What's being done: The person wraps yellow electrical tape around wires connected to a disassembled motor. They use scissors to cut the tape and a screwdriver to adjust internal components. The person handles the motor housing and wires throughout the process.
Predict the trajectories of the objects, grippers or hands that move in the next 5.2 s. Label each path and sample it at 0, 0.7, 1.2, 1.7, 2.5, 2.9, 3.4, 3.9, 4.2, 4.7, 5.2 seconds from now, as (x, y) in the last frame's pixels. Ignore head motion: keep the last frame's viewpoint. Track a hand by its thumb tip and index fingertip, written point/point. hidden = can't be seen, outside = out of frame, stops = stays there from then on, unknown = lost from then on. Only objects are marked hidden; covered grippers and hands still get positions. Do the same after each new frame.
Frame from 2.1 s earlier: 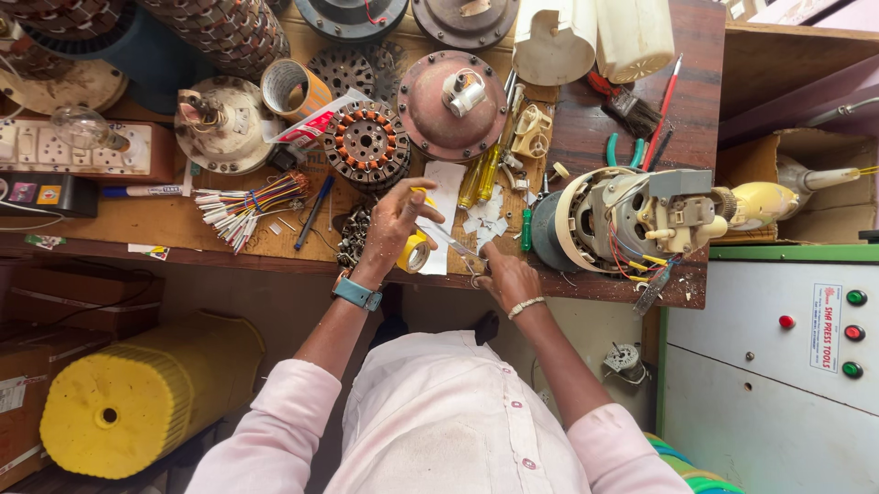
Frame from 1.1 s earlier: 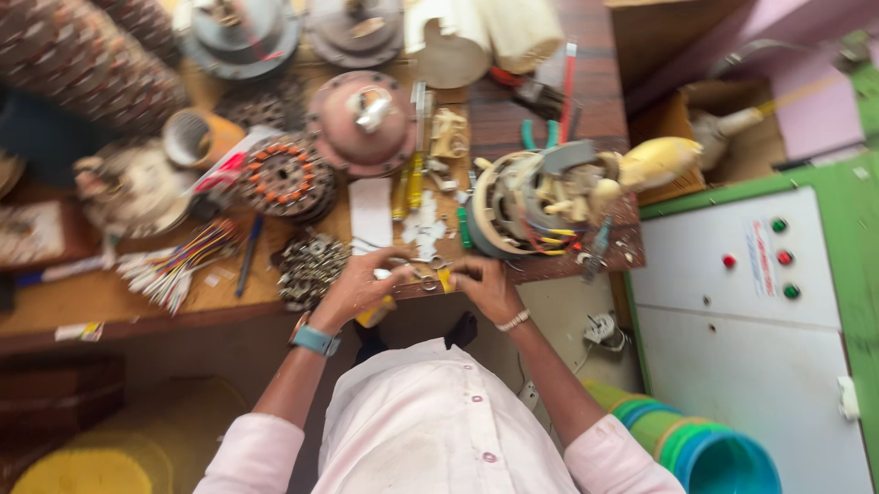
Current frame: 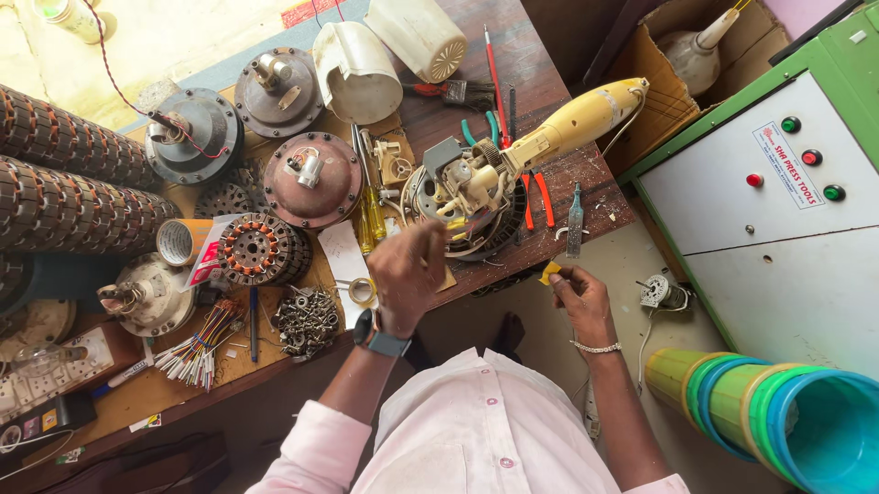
strip of yellow tape: (551, 273) (552, 265) (517, 259) (553, 271) (619, 278) (649, 285) (676, 289) (601, 284) (498, 250) (465, 239) (466, 238)
left hand: (441, 227)/(442, 228) (452, 234)/(454, 218) (439, 238)/(449, 224) (469, 232)/(452, 228) (455, 236)/(449, 227) (473, 237)/(456, 227) (453, 230)/(449, 227) (468, 240)/(465, 235) (471, 246)/(465, 228) (456, 254)/(451, 227) (453, 250)/(448, 226)
right hand: (552, 278)/(548, 275) (555, 269)/(550, 262) (524, 266)/(513, 259) (559, 275)/(548, 268) (625, 283)/(617, 274) (653, 290)/(645, 283) (681, 293)/(673, 287) (605, 290)/(597, 283) (503, 254)/(499, 251) (470, 241)/(469, 237) (475, 236)/(470, 230)

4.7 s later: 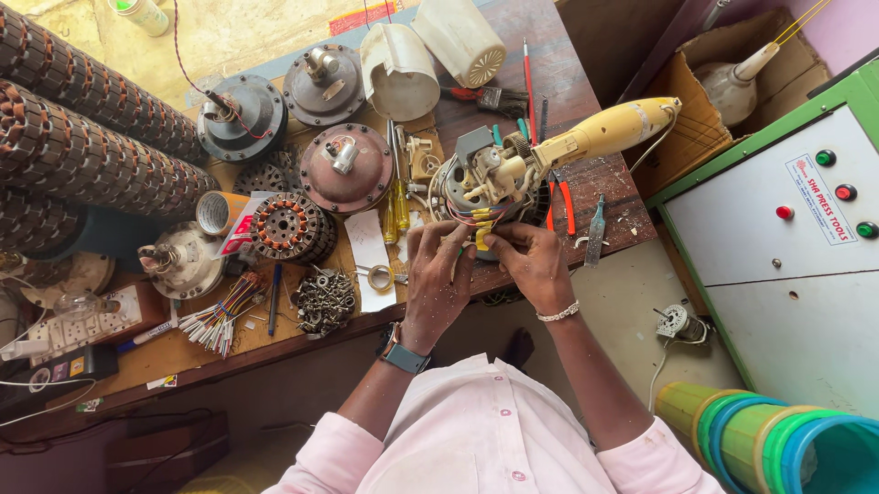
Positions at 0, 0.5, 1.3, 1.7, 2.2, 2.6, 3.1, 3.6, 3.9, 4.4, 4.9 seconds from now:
left hand: (472, 248)/(470, 221) (470, 245)/(467, 220) (481, 236)/(471, 222) (477, 235)/(475, 224) (479, 244)/(479, 227) (452, 265)/(489, 238) (482, 250)/(476, 230) (494, 249)/(489, 226) (485, 240)/(488, 233) (479, 252)/(482, 230) (474, 241)/(472, 230)
right hand: (488, 239)/(487, 236) (494, 235)/(489, 229) (489, 240)/(486, 223) (487, 241)/(485, 226) (493, 243)/(487, 248) (503, 231)/(497, 251) (500, 239)/(489, 247) (502, 249)/(499, 245) (501, 256)/(501, 236) (495, 238)/(496, 238) (511, 242)/(527, 217)

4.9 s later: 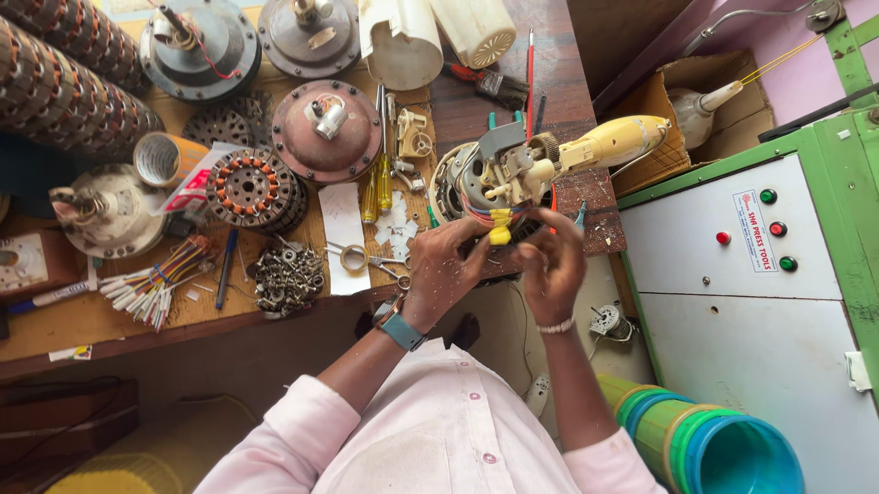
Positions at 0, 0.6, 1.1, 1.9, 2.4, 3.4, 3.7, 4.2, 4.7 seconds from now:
left hand: (489, 237)/(489, 225) (494, 235)/(484, 237) (499, 250)/(500, 224) (492, 242)/(498, 226) (497, 239)/(498, 240) (489, 241)/(495, 232) (496, 248)/(502, 229) (500, 243)/(503, 231) (510, 251)/(503, 236)
right hand: (526, 242)/(544, 218) (512, 232)/(501, 232) (522, 234)/(515, 240) (531, 237)/(518, 226) (499, 248)/(511, 231) (499, 250)/(534, 201) (513, 250)/(537, 211) (548, 231)/(531, 227) (517, 236)/(511, 235)

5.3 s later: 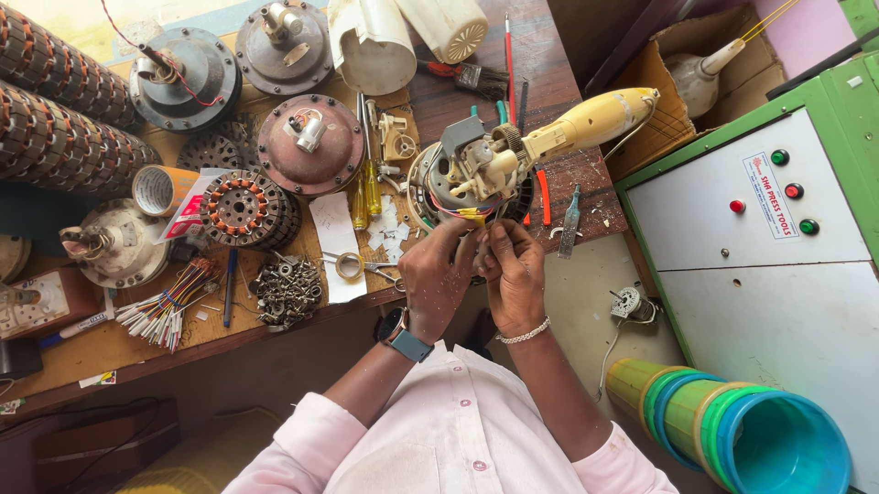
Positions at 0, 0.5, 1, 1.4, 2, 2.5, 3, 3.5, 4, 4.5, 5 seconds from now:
strip of yellow tape: (478, 221) (481, 228) (479, 228) (484, 241) (486, 242) (486, 234) (487, 226) (483, 226) (481, 234) stops
left hand: (475, 231)/(469, 217) (477, 234)/(469, 230) (483, 252)/(475, 231) (456, 248)/(474, 223) (477, 241)/(480, 224) (478, 241)/(478, 231) (489, 228)/(481, 223) (481, 236)/(478, 227) (477, 230)/(482, 247) (481, 253)/(486, 223) (479, 237)/(472, 224)
right hand: (499, 228)/(489, 231) (496, 226)/(491, 229) (482, 238)/(477, 239) (489, 245)/(481, 248) (498, 243)/(491, 257) (500, 227)/(490, 233) (501, 227)/(495, 240) (507, 224)/(502, 229) (492, 236)/(485, 230) (489, 226)/(485, 222) (518, 226)/(502, 228)

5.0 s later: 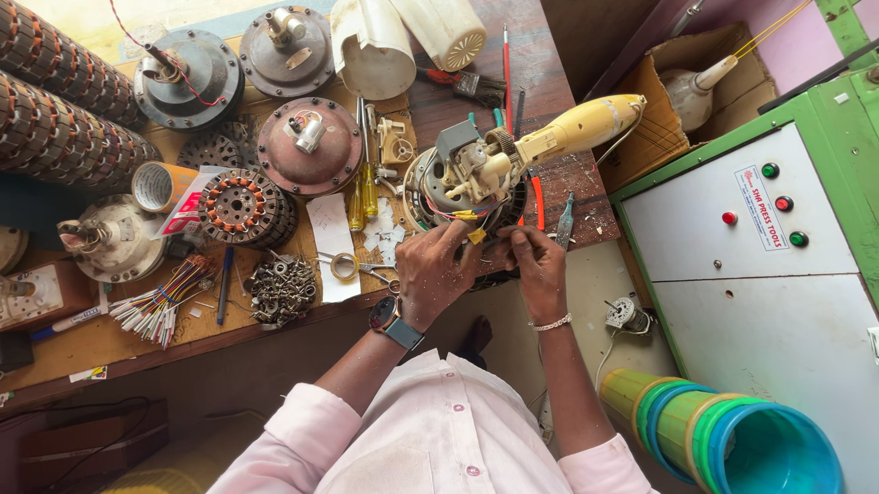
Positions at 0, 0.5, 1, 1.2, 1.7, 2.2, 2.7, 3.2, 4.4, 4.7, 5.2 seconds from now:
left hand: (477, 241)/(471, 228) (476, 235)/(473, 227) (464, 227)/(466, 241) (456, 238)/(447, 222) (477, 241)/(470, 236) (466, 235)/(467, 222) (461, 242)/(454, 212) (464, 231)/(462, 213) (461, 248)/(468, 214) (471, 242)/(465, 223) (477, 239)/(469, 230)
right hand: (515, 231)/(500, 234) (515, 228)/(495, 232) (483, 221)/(477, 224) (482, 215)/(487, 228) (494, 217)/(494, 227) (487, 225)/(479, 225) (483, 227)/(481, 228) (480, 230)/(480, 224) (500, 223)/(482, 228) (486, 222)/(486, 225) (493, 223)/(496, 227)

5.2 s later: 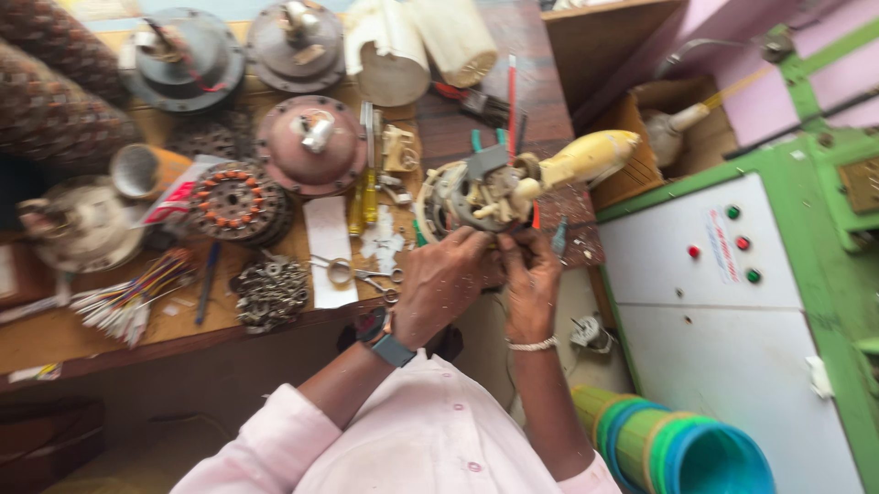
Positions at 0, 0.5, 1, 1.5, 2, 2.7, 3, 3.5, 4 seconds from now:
bunch of coloured motor wires: (492, 236) (501, 237) (518, 224) (507, 236) (507, 236) (507, 236) (507, 236) (555, 255) (560, 242)
thin white cable tie: hidden hidden hidden hidden hidden (260, 274) (482, 310) (643, 275) (582, 250)
left hand: (492, 254)/(485, 245) (501, 268)/(490, 239) (502, 258)/(501, 236) (458, 282)/(455, 258) (217, 309)/(204, 307) (263, 310)/(277, 310) (458, 332)/(464, 332) (581, 276)/(582, 248) (605, 251)/(591, 247)
right hand: (505, 239)/(507, 243) (516, 235)/(512, 231) (530, 224)/(527, 231) (530, 282)/(522, 286) (511, 274)/(508, 278) (458, 306)/(446, 310) (474, 325)/(462, 318) (635, 294)/(626, 288) (596, 274)/(583, 268)

